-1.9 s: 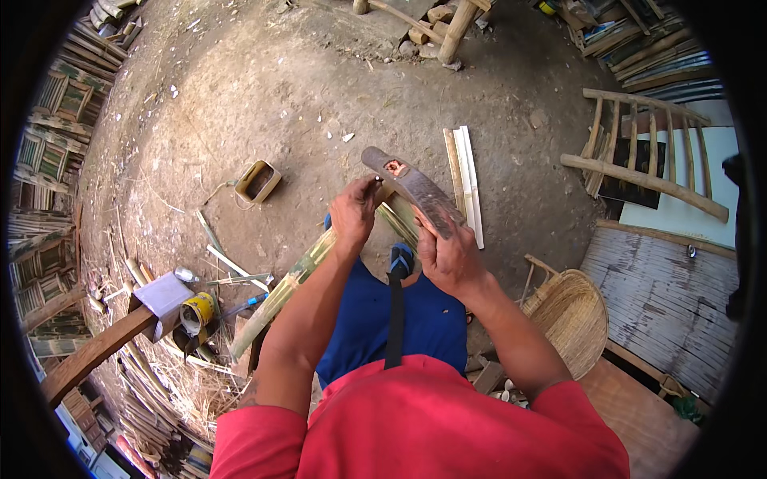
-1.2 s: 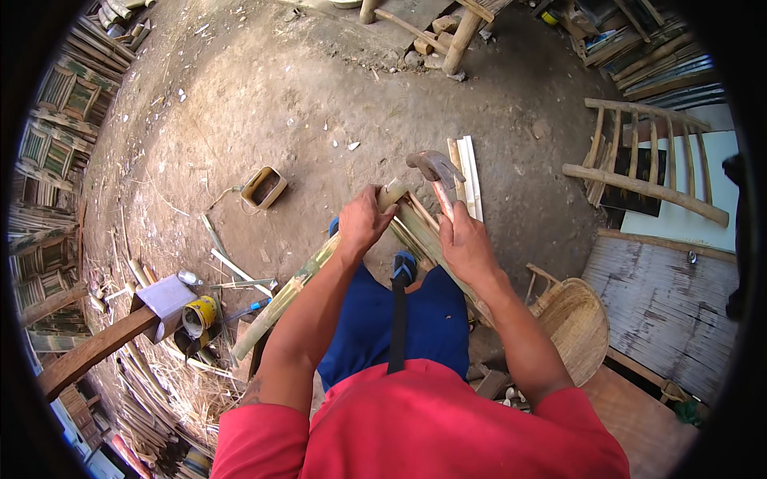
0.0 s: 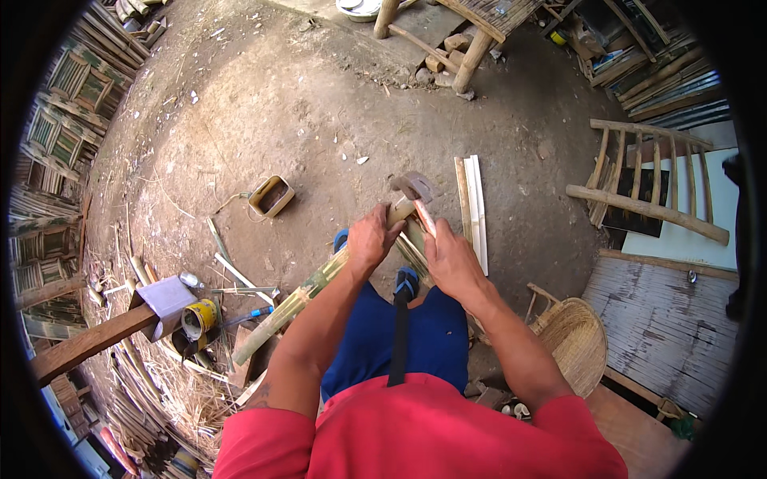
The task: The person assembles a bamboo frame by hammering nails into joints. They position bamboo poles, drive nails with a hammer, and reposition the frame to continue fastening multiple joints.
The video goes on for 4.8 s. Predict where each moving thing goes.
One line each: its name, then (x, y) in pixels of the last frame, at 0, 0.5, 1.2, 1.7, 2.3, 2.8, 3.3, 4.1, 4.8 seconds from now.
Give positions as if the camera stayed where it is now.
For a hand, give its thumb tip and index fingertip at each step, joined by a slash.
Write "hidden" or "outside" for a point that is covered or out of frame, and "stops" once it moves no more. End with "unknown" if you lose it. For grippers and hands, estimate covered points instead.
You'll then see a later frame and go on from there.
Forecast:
claw hammer: (419, 205) (493, 227) (466, 242) (424, 208) (424, 219) (481, 220) (421, 212) (442, 245) (461, 223)
left hand: (403, 224)/(387, 209) (405, 224)/(386, 208) (402, 225)/(380, 198) (402, 225)/(380, 188) (402, 229)/(380, 193) (402, 226)/(380, 190) (403, 225)/(381, 190) (424, 263)/(421, 265) (396, 214)/(392, 209)
right hand: (426, 237)/(438, 232) (442, 248)/(444, 236) (428, 253)/(434, 237) (432, 244)/(441, 229) (434, 249)/(445, 240) (437, 246)/(442, 235) (432, 240)/(443, 238) (447, 261)/(441, 276) (456, 262)/(460, 252)

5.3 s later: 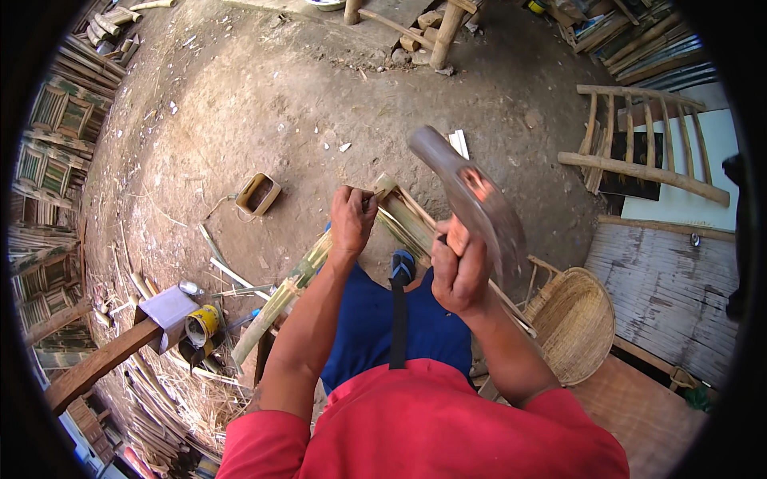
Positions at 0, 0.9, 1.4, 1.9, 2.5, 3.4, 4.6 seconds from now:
claw hammer: (470, 206) (417, 207) (426, 216) (424, 202) (440, 193) (407, 203) (425, 187)
green bamboo pole: (306, 266) (304, 267) (306, 264) (306, 264) (369, 195) stops
left hand: (371, 199)/(368, 194) (372, 198)/(369, 192) (374, 186)/(374, 179) (381, 188)/(376, 182) (373, 214)/(362, 184) (373, 213)/(359, 184) (373, 218)/(358, 190)
right hand: (436, 246)/(438, 235) (417, 237)/(427, 235) (428, 245)/(434, 245) (421, 230)/(426, 213) (438, 230)/(439, 225) (422, 227)/(428, 220) (420, 225)/(429, 217)

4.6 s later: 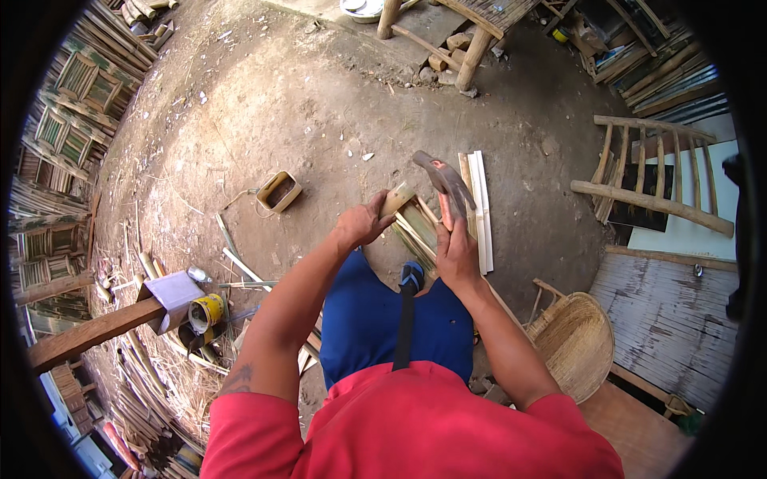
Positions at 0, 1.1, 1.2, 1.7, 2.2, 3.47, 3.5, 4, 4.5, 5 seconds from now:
claw hammer: (446, 194) (350, 198) (321, 218) (282, 276) (250, 321) (258, 306) (259, 305) (258, 300) (259, 298) (254, 304)
green bamboo pole: (393, 201) (319, 263) (311, 269) (295, 288) (282, 298) (269, 315) stops
bamboo side panel: (312, 339) (312, 339) (312, 339) (315, 349) (302, 374) (309, 394) (309, 394) (303, 389) stops
left hand: (394, 220)/(382, 193) (303, 223)/(307, 224) (273, 254)/(274, 254) (307, 330)/(295, 340) (284, 350)/(272, 355) (299, 391)/(302, 393) (299, 391)/(301, 392) (298, 383)/(300, 383) (298, 380)/(299, 379) (294, 381)/(295, 380)
right hand: (438, 229)/(447, 223) (349, 232)/(357, 227) (336, 253)/(343, 236) (310, 289)/(309, 271) (273, 328)/(270, 309) (284, 327)/(282, 306) (284, 326)/(282, 306) (282, 322)/(280, 302) (284, 321)/(283, 302) (278, 325)/(276, 306)

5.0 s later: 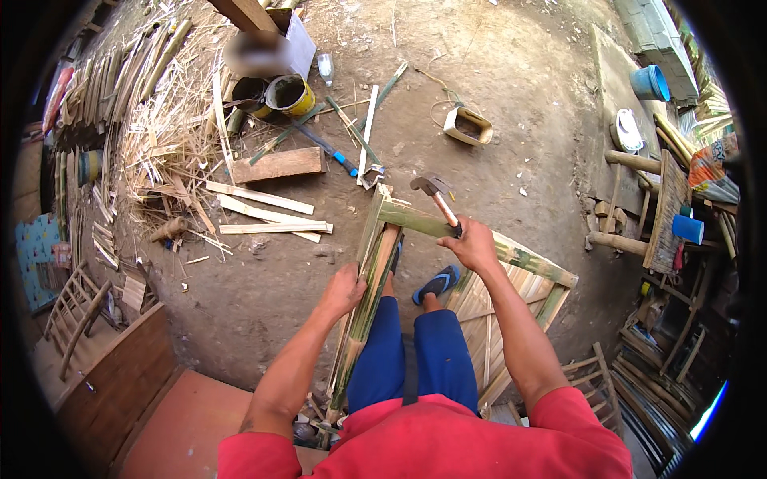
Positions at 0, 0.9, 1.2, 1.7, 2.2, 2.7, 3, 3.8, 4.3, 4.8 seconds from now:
claw hammer: (440, 201) (438, 200) (440, 199) (437, 197) (437, 202) (489, 260) (433, 234) (423, 243) (425, 241) (432, 227)
left hand: (360, 277)/(355, 274) (351, 276)/(350, 264) (328, 253)/(335, 236) (382, 212)/(384, 205) (384, 215)/(380, 212) (384, 215)/(381, 213) (381, 218)/(379, 215) (392, 204)/(395, 199) stops
right hand: (440, 242)/(455, 230) (435, 240)/(451, 230) (436, 239)/(453, 226) (436, 240)/(453, 227) (438, 241)/(448, 224) (444, 280)/(456, 268) (434, 269)/(443, 264) (426, 278)/(437, 273) (429, 276)/(441, 272) (431, 272)/(443, 259)

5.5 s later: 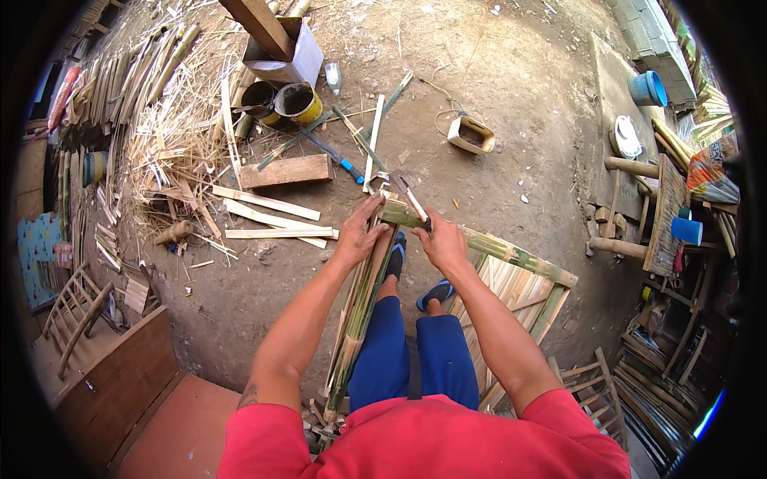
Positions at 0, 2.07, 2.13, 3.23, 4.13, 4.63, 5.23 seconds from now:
claw hammer: (410, 196) (429, 241) (429, 241) (510, 234) (430, 212) (427, 221) (452, 227)
left hand: (386, 227)/(382, 195) (384, 226)/(391, 202) (384, 226)/(392, 202) (386, 222)/(391, 198) (384, 222)/(390, 197) (383, 221)/(389, 198) (439, 272)/(439, 272)
right hand: (415, 231)/(426, 213) (438, 283)/(442, 273) (437, 279)/(441, 270) (462, 270)/(466, 260) (436, 263)/(443, 257) (437, 256)/(446, 255) (449, 260)/(449, 265)

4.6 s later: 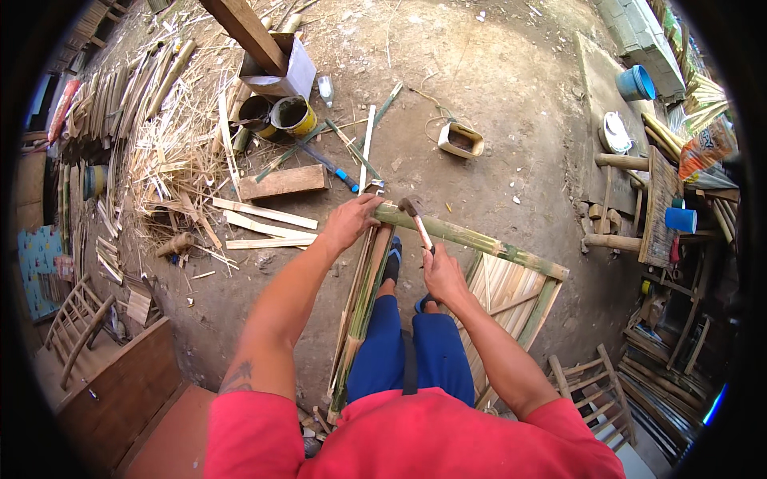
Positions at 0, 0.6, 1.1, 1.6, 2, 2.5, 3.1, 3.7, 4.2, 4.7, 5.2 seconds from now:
claw hammer: (416, 220) (439, 225) (429, 232) (430, 236) (420, 236) (424, 227) (428, 236) (429, 231) (411, 228) (464, 276) (423, 216)
left hand: (376, 223)/(380, 201) (429, 268)/(429, 268) (401, 259)/(400, 252) (376, 220)/(373, 215) (378, 223)/(374, 217) (376, 225)/(373, 218) (379, 223)/(371, 218) (385, 215)/(388, 207) (387, 216)/(387, 209) (376, 224)/(384, 201) (376, 226)/(382, 200)
right hand: (427, 252)/(436, 252) (438, 255)/(438, 260) (419, 268)/(423, 264) (431, 270)/(437, 262) (422, 265)/(428, 257) (425, 260)/(434, 259) (427, 265)/(435, 265) (434, 262)/(440, 266) (424, 266)/(431, 262) (429, 269)/(435, 260) (430, 257)/(441, 257)

